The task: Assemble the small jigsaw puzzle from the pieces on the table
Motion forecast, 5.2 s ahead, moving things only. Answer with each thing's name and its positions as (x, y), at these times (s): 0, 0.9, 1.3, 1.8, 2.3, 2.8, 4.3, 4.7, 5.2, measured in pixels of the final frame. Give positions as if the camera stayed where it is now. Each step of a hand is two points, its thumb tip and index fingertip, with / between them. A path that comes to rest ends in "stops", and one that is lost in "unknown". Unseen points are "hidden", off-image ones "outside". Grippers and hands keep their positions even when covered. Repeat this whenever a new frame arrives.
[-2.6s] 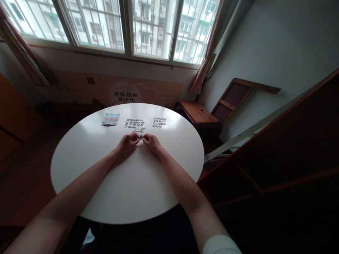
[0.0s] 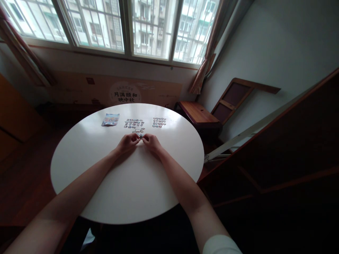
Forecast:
left hand: (140, 140)/(139, 141) (140, 140)/(139, 141) (140, 140)/(139, 141) (140, 140)/(139, 141) (141, 140)/(139, 141) (140, 140)/(139, 141) (140, 138)/(140, 137) (141, 139)/(142, 135) (137, 134)/(137, 133)

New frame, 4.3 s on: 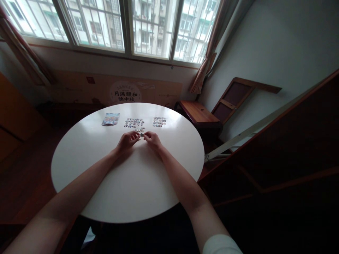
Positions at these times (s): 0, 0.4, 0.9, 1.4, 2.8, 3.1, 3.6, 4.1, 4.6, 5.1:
small dark teal jigsaw piece: (142, 135) (141, 136) (137, 132) (136, 126) (139, 128) hidden hidden hidden (138, 127) (138, 127)
left hand: (140, 137)/(140, 136) (141, 139)/(143, 134) (137, 134)/(137, 132) (137, 127)/(136, 126) (139, 129)/(139, 131) (139, 129)/(139, 130) (142, 132)/(144, 131) (141, 133)/(144, 132) (136, 139)/(137, 136) (138, 140)/(139, 141)

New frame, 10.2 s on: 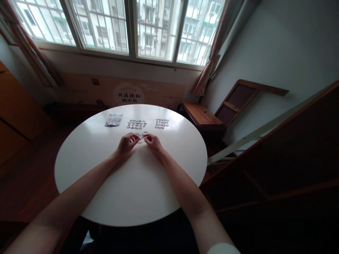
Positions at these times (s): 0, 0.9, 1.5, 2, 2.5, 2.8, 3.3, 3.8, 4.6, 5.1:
small bluish jigsaw piece: (142, 137) (142, 146) (141, 146) (141, 138) stops
right hand: (145, 139)/(142, 137) (145, 139)/(142, 138) (141, 146)/(143, 144) (141, 137)/(143, 138) (141, 138)/(145, 141) (141, 137)/(144, 142) (142, 137)/(143, 136) (142, 139)/(141, 136) stops

